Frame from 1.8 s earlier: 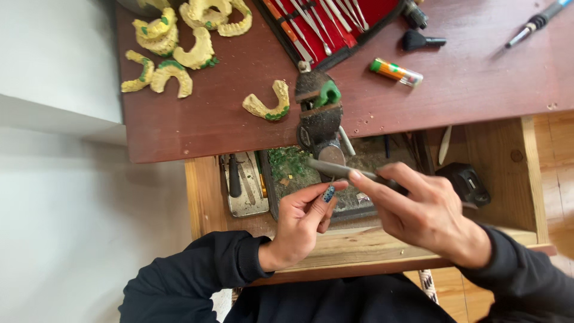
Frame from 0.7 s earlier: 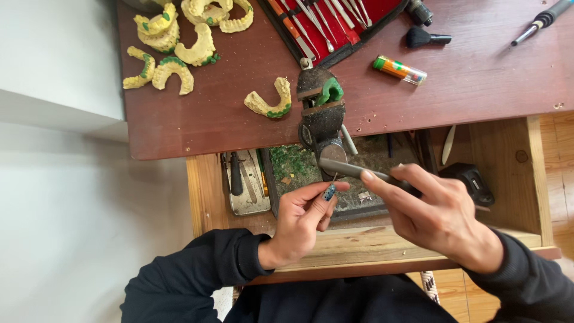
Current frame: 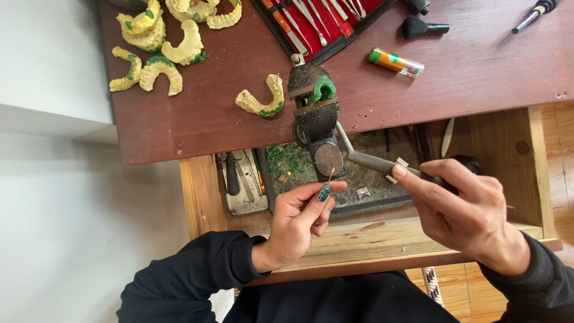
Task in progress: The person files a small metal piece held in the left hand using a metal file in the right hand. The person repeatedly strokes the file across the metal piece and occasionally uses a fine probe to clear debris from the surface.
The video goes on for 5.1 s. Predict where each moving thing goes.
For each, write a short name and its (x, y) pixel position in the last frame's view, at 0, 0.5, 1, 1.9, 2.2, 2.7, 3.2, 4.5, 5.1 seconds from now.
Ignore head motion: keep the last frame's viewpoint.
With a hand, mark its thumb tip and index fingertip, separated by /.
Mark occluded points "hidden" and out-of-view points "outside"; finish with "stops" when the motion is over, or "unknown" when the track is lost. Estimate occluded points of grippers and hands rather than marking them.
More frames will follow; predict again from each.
grey metal hand file: (413, 172) (379, 180) (362, 170) (396, 173) (364, 176) (376, 184) (379, 187) (385, 188) (381, 191)
right hand: (423, 177)/(398, 171) (398, 195)/(364, 179) (380, 181)/(347, 168) (406, 178)/(383, 171) (375, 189)/(349, 173) (393, 197)/(360, 184) (391, 201)/(364, 187) (412, 206)/(373, 188) (404, 209)/(366, 189)

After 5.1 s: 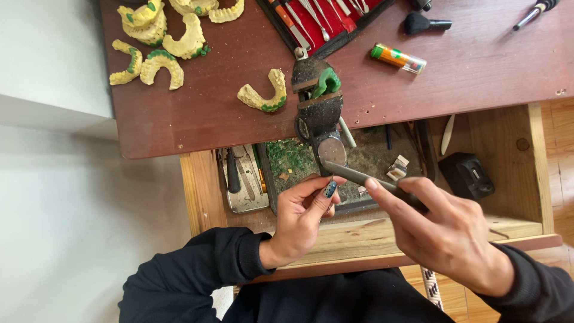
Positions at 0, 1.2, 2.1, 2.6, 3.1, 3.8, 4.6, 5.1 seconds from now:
grey metal hand file: (385, 186) (354, 154) (361, 163) (368, 164) (392, 168) (380, 153) (373, 150) (368, 152)
thin double-ended steel dental probe: (318, 216) (317, 218) (314, 217) (313, 216) (313, 218) (287, 214) (280, 209) (270, 200)
left hand: (330, 190)/(343, 181) (329, 192)/(339, 181) (327, 193)/(342, 179) (329, 193)/(344, 180) (329, 193)/(343, 180) (318, 189)/(314, 186) (313, 185)/(317, 174) (309, 181)/(319, 169)
right hand: (407, 204)/(370, 184) (371, 171)/(338, 152) (376, 176)/(347, 160) (380, 174)/(353, 160) (409, 176)/(378, 165) (386, 159)/(366, 149) (381, 160)/(360, 147) (376, 163)/(356, 148)

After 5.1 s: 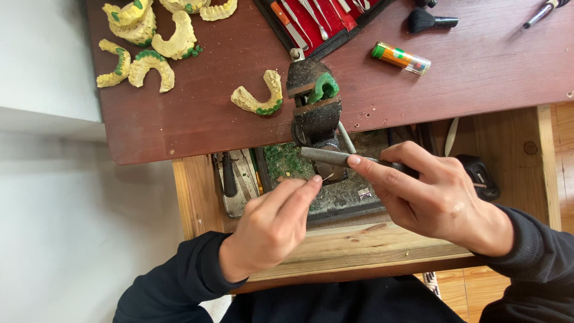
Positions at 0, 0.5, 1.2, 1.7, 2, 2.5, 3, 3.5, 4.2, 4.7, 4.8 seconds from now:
grey metal hand file: (369, 161) (369, 165) (361, 171) (355, 170) (394, 185) (379, 187) (355, 174) (374, 185) (373, 183) (385, 164) (379, 167)
thin double-ended steel dental probe: (265, 213) (275, 226) (276, 224) (275, 226) (277, 224) (278, 226) (278, 227) (277, 226) (275, 225) (271, 221) (271, 221)
right hand: (377, 173)/(356, 158) (380, 177)/(357, 162) (372, 185)/(346, 167) (363, 186)/(342, 167) (406, 199)/(383, 182) (389, 203)/(365, 185) (368, 192)/(340, 172) (383, 202)/(357, 180) (387, 196)/(358, 181) (388, 177)/(386, 156) (383, 179)/(378, 163)

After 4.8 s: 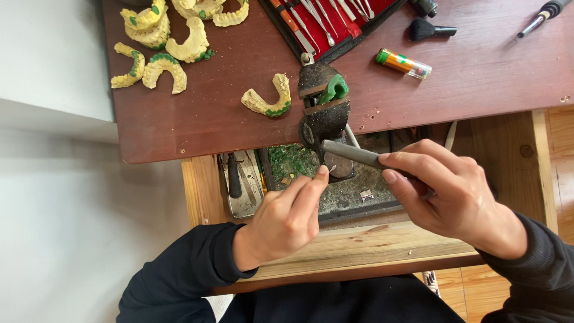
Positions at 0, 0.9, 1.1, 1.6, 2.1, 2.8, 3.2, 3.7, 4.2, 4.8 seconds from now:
grey metal hand file: (386, 163) (384, 172) (384, 173) (383, 166) (368, 164) (404, 156) (389, 162) (383, 176) stops
thin double-ended steel dental probe: (281, 215) (278, 207) (278, 209) (279, 208) (279, 208) (276, 196) (279, 187) (281, 194) (315, 230) (343, 236)
left hand: (313, 191)/(325, 171) (316, 185)/(323, 171) (316, 186)/(324, 169) (316, 186)/(323, 170) (317, 187)/(323, 173) (315, 178)/(326, 170) (323, 178)/(331, 169) (328, 180)/(332, 168) (281, 284)/(306, 257) (346, 214)/(349, 211)
right hand: (390, 175)/(385, 159) (390, 184)/(377, 170) (387, 184)/(377, 168) (387, 179)/(379, 163) (372, 173)/(370, 148) (402, 170)/(402, 147) (394, 174)/(381, 155) (392, 192)/(368, 173) (392, 192)/(371, 170) (392, 187)/(372, 168)

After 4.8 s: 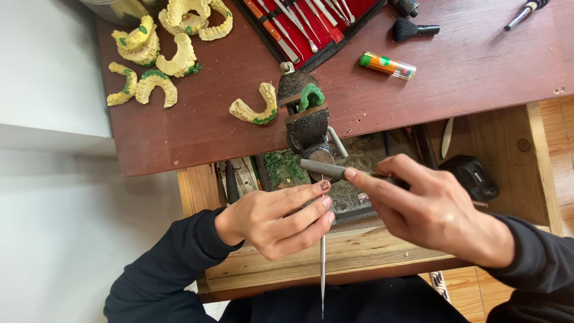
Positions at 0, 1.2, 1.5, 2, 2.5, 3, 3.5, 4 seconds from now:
grey metal hand file: (366, 177) (366, 159) (363, 157) (357, 157) (347, 152) (348, 152) (359, 148) (350, 156)
thin double-ended steel dental probe: (323, 240) (315, 232) (314, 232) (314, 233) (313, 234) (312, 234) (304, 236) (297, 232)
left hand: (326, 218)/(329, 216) (328, 208)/(323, 206) (327, 206)/(323, 207) (327, 207)/(322, 207) (326, 208)/(320, 209) (325, 209)/(320, 209) (317, 210)/(317, 210) (313, 207)/(312, 205)
right hand: (374, 189)/(351, 171) (373, 172)/(350, 155) (373, 169)/(348, 153) (367, 168)/(342, 154) (357, 163)/(332, 149) (360, 163)/(333, 150) (368, 159)/(346, 146) (360, 167)/(336, 152)

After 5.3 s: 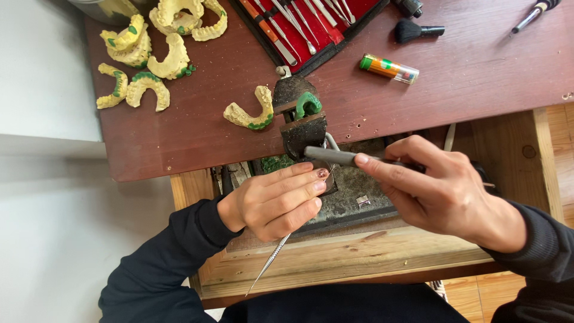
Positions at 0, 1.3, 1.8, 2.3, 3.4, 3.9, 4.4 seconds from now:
grey metal hand file: (374, 161) (400, 174) (379, 172) (371, 170) (381, 167) (372, 166) (380, 171)
right hand: (383, 171)/(362, 158) (402, 184)/(387, 173) (386, 182)/(366, 169) (381, 182)/(358, 168) (387, 179)/(369, 164) (378, 177)/(358, 161) (386, 183)/(367, 167)

